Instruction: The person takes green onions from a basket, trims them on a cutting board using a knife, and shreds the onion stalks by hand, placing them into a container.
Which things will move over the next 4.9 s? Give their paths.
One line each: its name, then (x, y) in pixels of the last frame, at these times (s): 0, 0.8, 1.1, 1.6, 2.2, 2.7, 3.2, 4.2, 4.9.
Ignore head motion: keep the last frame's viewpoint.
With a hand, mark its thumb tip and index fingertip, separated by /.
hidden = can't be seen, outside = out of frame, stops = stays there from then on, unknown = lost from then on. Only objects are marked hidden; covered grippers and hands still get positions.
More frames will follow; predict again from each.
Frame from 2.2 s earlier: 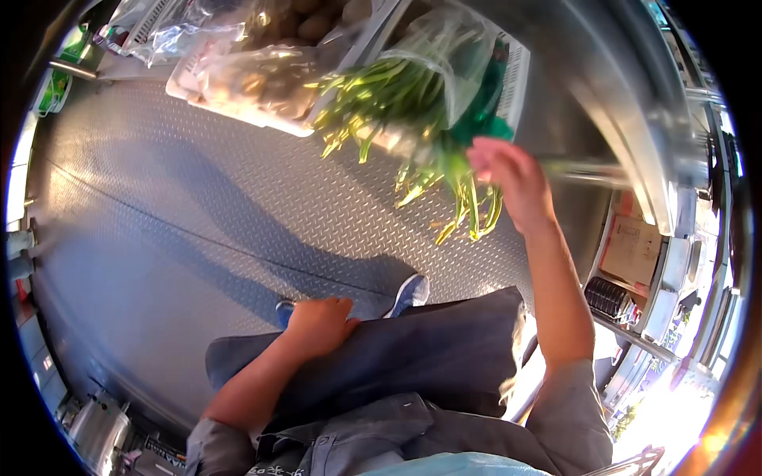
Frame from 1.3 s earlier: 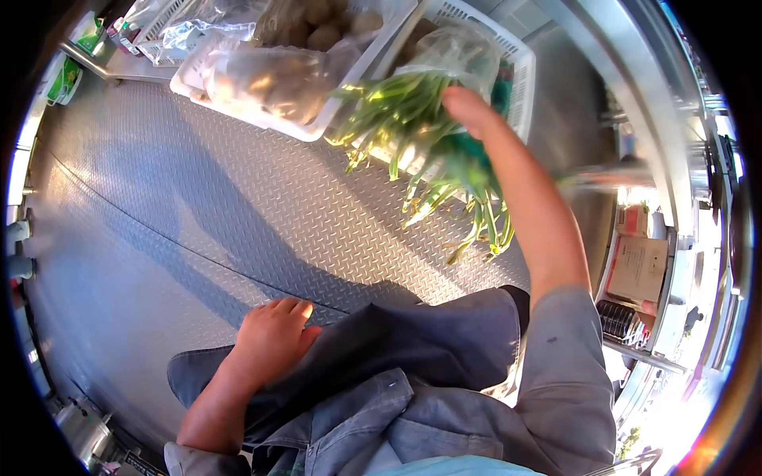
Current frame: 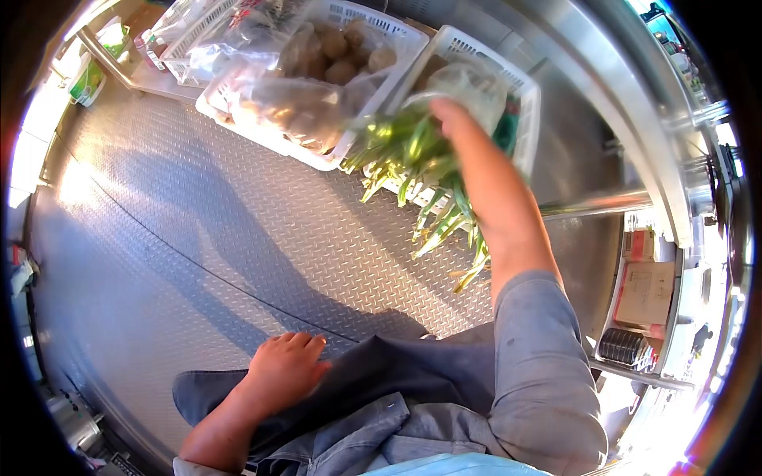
bunch of green onions: (411, 133) (429, 136) (404, 133) (443, 148) (554, 281) hidden hidden hidden hidden
left hand: (328, 367)/(319, 347) (328, 369)/(322, 345) (331, 369)/(320, 350) (328, 365)/(321, 339) (328, 338)/(321, 312) (346, 392)/(354, 361) unknown
right hand: (422, 100)/(415, 99) (452, 105)/(445, 109) (409, 100)/(411, 101) (448, 126)/(433, 138) (576, 323)/(537, 289) unknown

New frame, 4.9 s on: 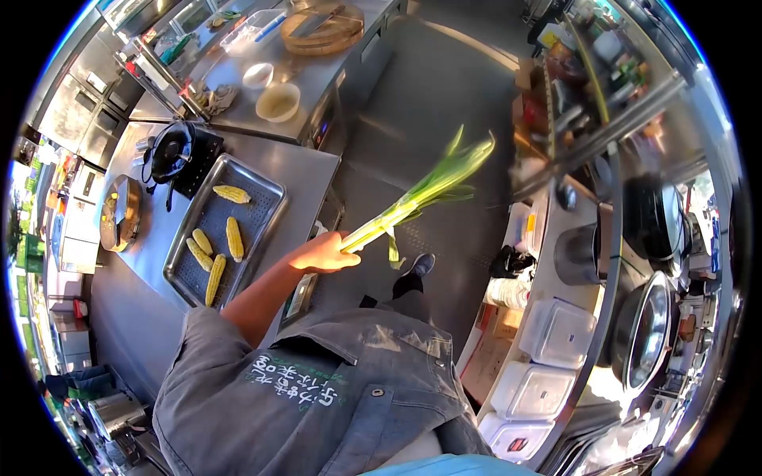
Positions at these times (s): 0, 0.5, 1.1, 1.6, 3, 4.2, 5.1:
bunch of green onions: (399, 212) (382, 96) (345, 17) (317, 6) (308, 14) (306, 16) (316, 17)
cleaver with wooden handle: (319, 24) (319, 24) (319, 24) (317, 16) outside outside outside
left hand: (356, 266)/(353, 254) (364, 141)/(355, 139) (348, 35)/(343, 39) (338, 11)/(330, 17) (317, 19)/(315, 18) (334, 15)/(330, 11) (323, 23)/(321, 20)
right hand: (441, 364)/(436, 370) (502, 167)/(500, 172) (404, 33)/(404, 37) (333, 16)/(321, 13) outside outside outside

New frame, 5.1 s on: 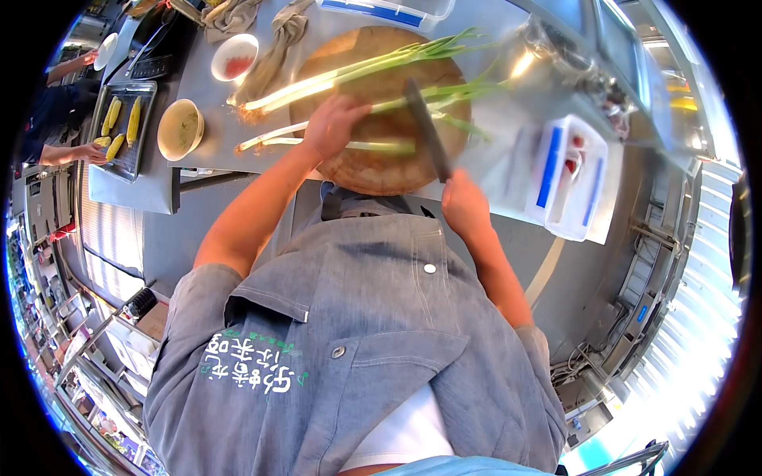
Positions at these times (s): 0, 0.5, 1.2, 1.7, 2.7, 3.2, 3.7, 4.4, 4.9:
bunch of green onions: (345, 101) (341, 100) (332, 114) (333, 113) (342, 107) (345, 120) (325, 125) (335, 81) (342, 102)
cleaver with wooden handle: (427, 131) (449, 146) (445, 123) (459, 126) (535, 199) (557, 186) (497, 120) (489, 151) (474, 166)
cut green onion leaves: hidden (461, 88) (474, 91) (483, 89) (497, 94) (500, 113) stops
left hand: (349, 119)/(367, 109) (356, 86)/(361, 71) (357, 110)/(373, 98) (351, 75)/(358, 64) (490, 124)/(487, 87) (399, 95)/(395, 97) (352, 137)/(361, 105) (304, 63)/(309, 62) (354, 132)/(352, 117)
right hand: (450, 184)/(455, 185) (463, 200)/(469, 201) (465, 179)/(470, 180) (472, 180)/(478, 184) (502, 251)/(501, 257) (517, 220)/(521, 203) (482, 176)/(482, 148) (471, 201)/(477, 178) (470, 216)/(471, 205)

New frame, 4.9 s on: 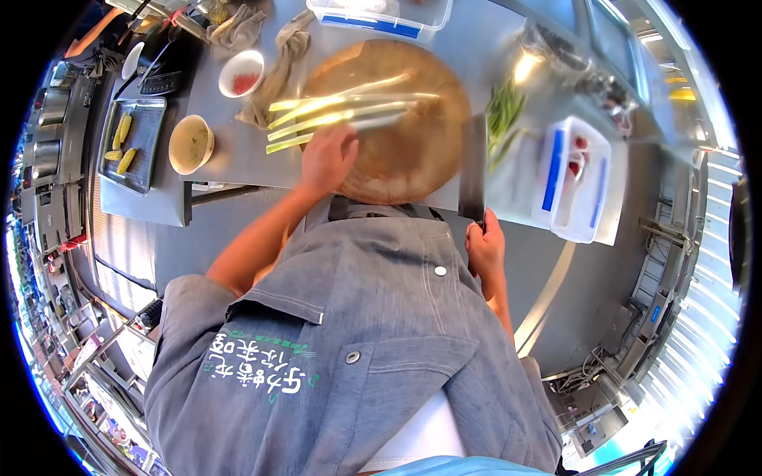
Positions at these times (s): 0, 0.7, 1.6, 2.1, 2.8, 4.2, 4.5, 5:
bunch of green onions: (345, 113) (343, 120) (341, 117) (343, 125) (347, 140) (344, 137) (346, 132) (348, 130)
cleaver with wooden handle: (473, 169) (433, 169) (449, 166) (443, 157) (452, 161) (441, 149) (445, 150) (449, 142)
left hand: (357, 141)/(355, 127) (351, 146)/(370, 132) (350, 125)/(356, 103) (343, 135)/(358, 124) (360, 151)/(368, 135) (349, 130)/(367, 116) (339, 101)/(344, 83) (369, 109)/(383, 100)
right hand: (475, 220)/(476, 209) (459, 219)/(464, 217) (464, 218)/(469, 220) (457, 208)/(464, 210) (462, 211)/(468, 215) (451, 201)/(457, 200) (459, 201)/(465, 204) (465, 195)/(471, 195)

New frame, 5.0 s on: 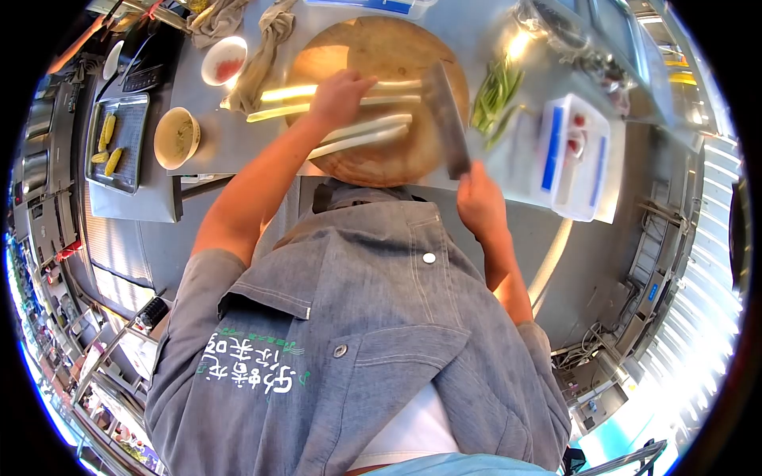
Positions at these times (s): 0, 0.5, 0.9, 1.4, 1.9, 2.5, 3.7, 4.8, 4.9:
bunch of green onions: (339, 113) (340, 114) (320, 104) (333, 76) (333, 76) (333, 76) (333, 76) (321, 74) (318, 82)
cleaver with wooden handle: (446, 121) (464, 117) (480, 140) (479, 122) (453, 108) (464, 117) (429, 8) (442, 99) (440, 96)
left hand: (360, 89)/(374, 80) (367, 122)/(365, 82) (333, 106)/(331, 75) (432, 47)/(415, 24) (418, 119)/(393, 88) (471, 88)/(468, 65) outside (316, 131)/(284, 95) (309, 138)/(283, 105)
right hand: (465, 176)/(471, 176) (487, 179)/(486, 178) (486, 186)/(487, 189) (493, 160)/(493, 162) (479, 147)/(479, 147) (478, 148)/(479, 150) (435, 30)/(440, 35) (462, 152)/(449, 128) (460, 146)/(449, 124)

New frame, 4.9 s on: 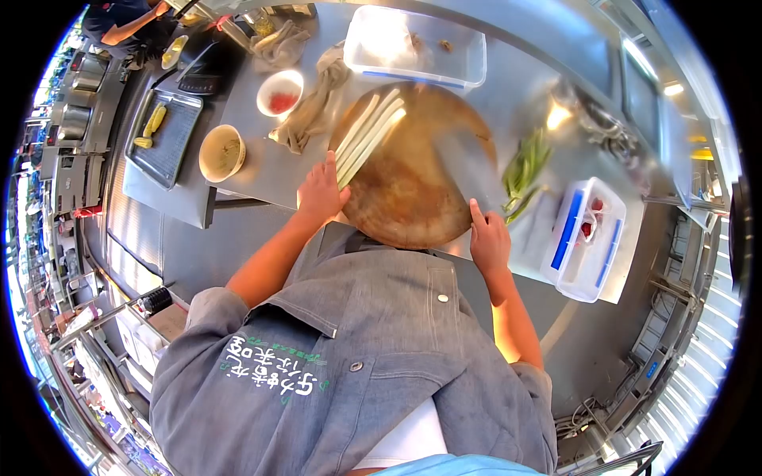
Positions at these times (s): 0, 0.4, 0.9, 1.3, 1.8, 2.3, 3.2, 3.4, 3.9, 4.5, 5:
bunch of green onions: (363, 140) (308, 157) (305, 140) (307, 139) (307, 139) (307, 139) (307, 139) (307, 139) (307, 139) (307, 139) (303, 148)
cleaver with wooden handle: (469, 173) (470, 174) (461, 168) (461, 166) (442, 187) (419, 161) (399, 182) (387, 177) (377, 174) (435, 90) (450, 168)
left hand: (346, 190)/(329, 154) (310, 197)/(294, 176) (320, 131)/(314, 128) (385, 148)/(387, 124) (345, 111)/(369, 114) (332, 150)/(337, 132) (333, 148)/(342, 127) (338, 149)/(343, 128) (358, 126)/(360, 101) (413, 64)/(417, 46) (320, 121)/(324, 115)
right hand: (479, 223)/(473, 201) (462, 236)/(469, 216) (467, 227)/(479, 208) (469, 226)/(485, 205) (441, 221)/(442, 236) (431, 197)/(437, 215) (402, 219)/(412, 232) (391, 220)/(401, 233) (383, 205)/(390, 221) (436, 130)/(438, 144) (446, 218)/(446, 227)

